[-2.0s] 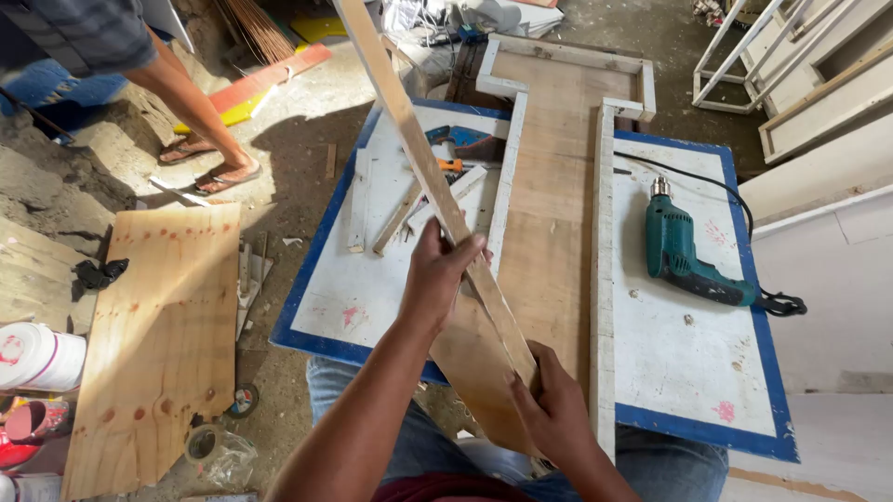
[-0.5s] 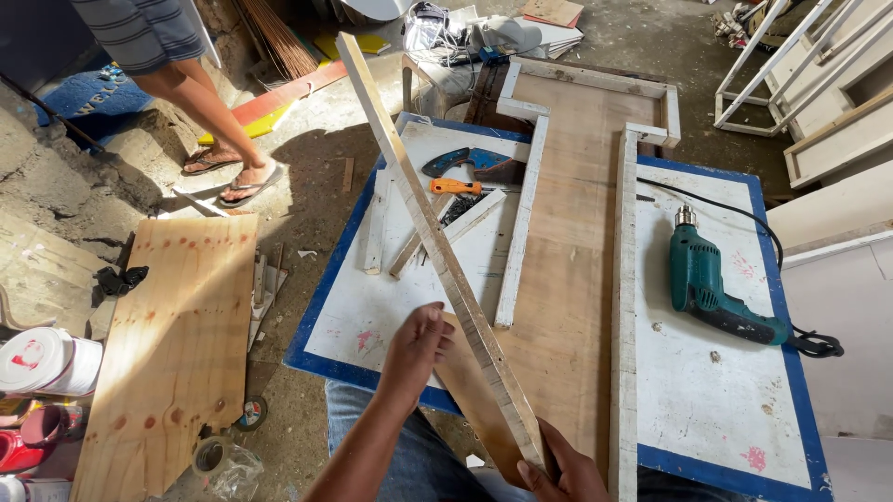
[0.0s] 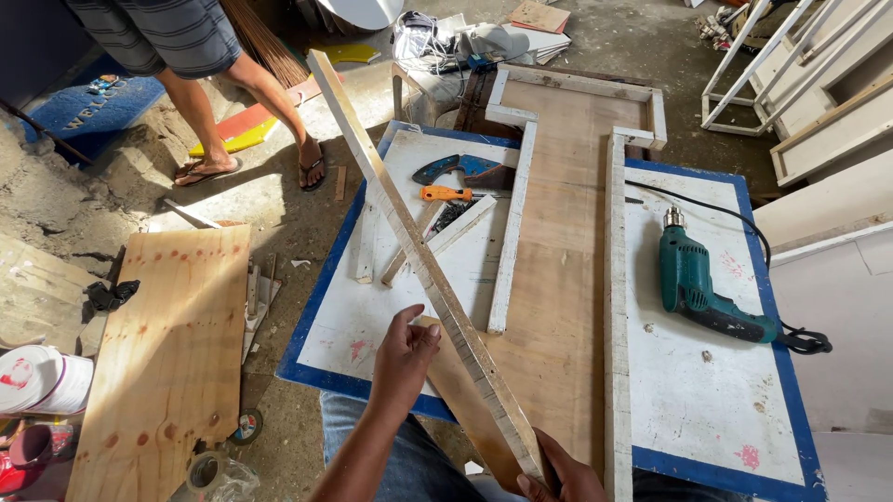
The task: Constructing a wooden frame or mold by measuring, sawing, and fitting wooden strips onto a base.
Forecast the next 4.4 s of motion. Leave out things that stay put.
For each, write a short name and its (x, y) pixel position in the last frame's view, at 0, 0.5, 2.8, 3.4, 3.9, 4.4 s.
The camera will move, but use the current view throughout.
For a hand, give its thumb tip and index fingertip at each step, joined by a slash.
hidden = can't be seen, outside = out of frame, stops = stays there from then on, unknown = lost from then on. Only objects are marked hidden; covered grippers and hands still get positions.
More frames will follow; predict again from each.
long wooden strip: (426, 265) (557, 213) (781, 169) (651, 151) (579, 186) (580, 237)
hand saw with blue handle: (481, 170) (481, 170) (449, 135) (112, 75) (236, 234) (391, 250)
plywood base with white edge strips: (561, 255) (552, 269) (562, 237) stops
left hand: (438, 327)/(423, 307) (497, 459)/(467, 482) (377, 123)/(380, 116) (118, 215)/(103, 194) (201, 340)/(198, 346) (363, 362)/(368, 361)
right hand: (516, 472)/(524, 423) (593, 428)/(618, 391) (738, 384)/(772, 372) (636, 361)/(687, 328) (644, 362)/(665, 321) (621, 382)/(640, 356)

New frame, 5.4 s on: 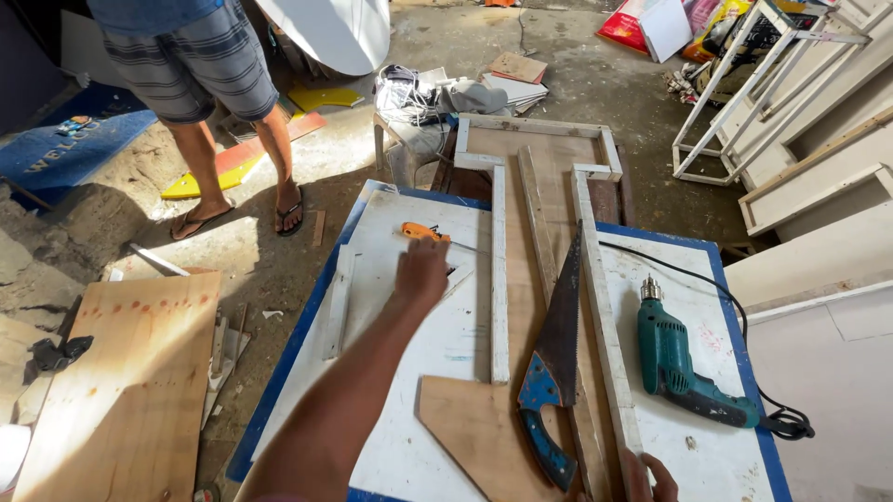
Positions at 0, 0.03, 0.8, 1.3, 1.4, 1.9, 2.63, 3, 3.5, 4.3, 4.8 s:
long wooden strip: (550, 290) (550, 290) (550, 290) (550, 290) (550, 290) (550, 290) (557, 328) (563, 340) (558, 337) (559, 331) (745, 349)
hand saw with blue handle: (557, 351) (557, 351) (557, 351) (555, 357) (555, 354) (654, 363) (645, 405) stops
orange-handled screwdriver: (438, 237) (432, 232) (361, 177) (368, 438) (408, 455) (483, 454) (465, 432) (437, 392) (432, 308) (370, 297) (370, 297)
left hand: (431, 267)/(445, 241) (429, 262)/(443, 238) (354, 184)/(354, 186) (368, 432)/(374, 421) (408, 456)/(409, 445) (484, 470)/(483, 439) (473, 446)/(468, 422) (436, 410)/(428, 373) (426, 327)/(424, 301) (449, 337)/(440, 315) outside
right hand: (586, 490)/(619, 452) (596, 481)/(631, 458) (624, 474)/(651, 446) (519, 466)/(534, 414) (520, 450)/(535, 406) (681, 490)/(669, 439) (565, 479)/(595, 431) (587, 474)/(592, 432) (568, 482)/(591, 437) (565, 501)/(587, 444) (614, 497)/(627, 445)

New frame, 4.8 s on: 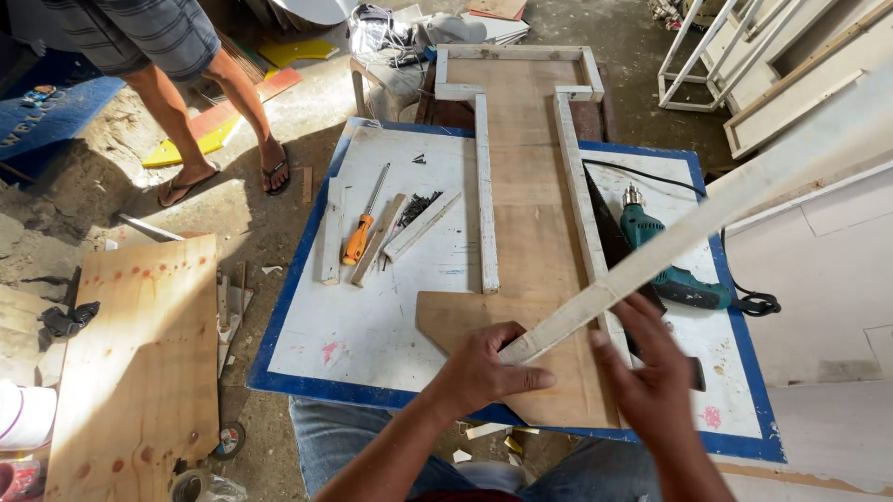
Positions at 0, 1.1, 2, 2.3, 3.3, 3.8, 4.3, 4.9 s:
long wooden strip: (712, 216) (544, 430) (542, 411) stops
left hand: (554, 377)/(543, 358) (422, 327)/(424, 291) (408, 332)/(425, 305) (408, 334)/(425, 305) (409, 332)/(415, 295) (407, 331)/(423, 308) (410, 332)/(424, 310) (430, 342)/(424, 311)
right hand: (593, 340)/(605, 300) (593, 501)/(590, 438) (593, 482)/(580, 423) stops

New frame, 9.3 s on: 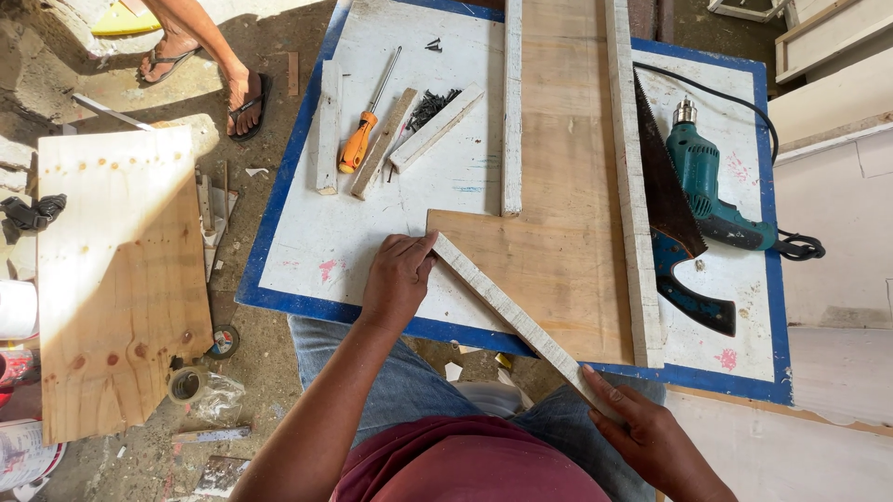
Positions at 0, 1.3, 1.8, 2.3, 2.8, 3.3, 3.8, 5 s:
long wooden strip: (544, 346) (543, 344) (545, 345) (545, 345) (546, 344) (546, 344) (547, 344) (469, 130)
left hand: (429, 258)/(434, 231) (430, 257)/(434, 231) (430, 257)/(434, 231) (430, 257)/(434, 231) (429, 256)/(435, 232) (430, 256)/(434, 231) (431, 256)/(433, 230) (382, 266)/(357, 264)
right hand: (594, 422)/(586, 365) (593, 421)/(587, 365) (593, 421)/(587, 365) (593, 421)/(587, 365) (592, 421)/(585, 365) (593, 421)/(587, 363) (594, 421)/(588, 363) (652, 388)/(650, 330)

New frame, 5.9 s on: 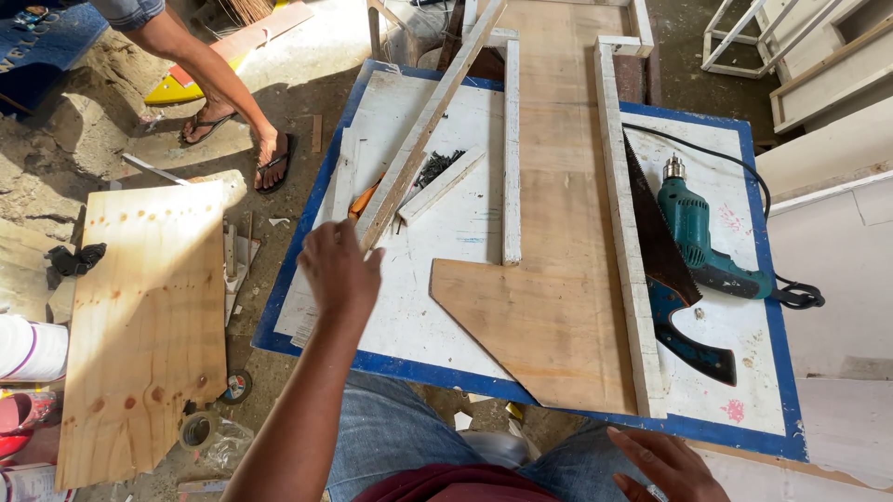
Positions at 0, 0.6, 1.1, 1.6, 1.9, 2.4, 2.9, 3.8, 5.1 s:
long wooden strip: (405, 165) (407, 192) stops
short white wooden strip: (441, 184) (447, 183) (497, 318) (571, 393) (579, 397) stops
left hand: (380, 248)/(350, 224) (419, 215)/(421, 202) (458, 349)/(454, 326) (515, 400)/(522, 384) (525, 410)/(538, 375) (527, 410)/(521, 374) (526, 423)/(530, 382) (538, 413)/(536, 387) (535, 407)/(538, 383)
right hand: (616, 479)/(610, 427) (615, 498)/(604, 449) (612, 452)/(608, 410) (679, 418)/(673, 389) (661, 420)/(656, 389) (632, 422)/(640, 388) (639, 420)/(635, 393) stops

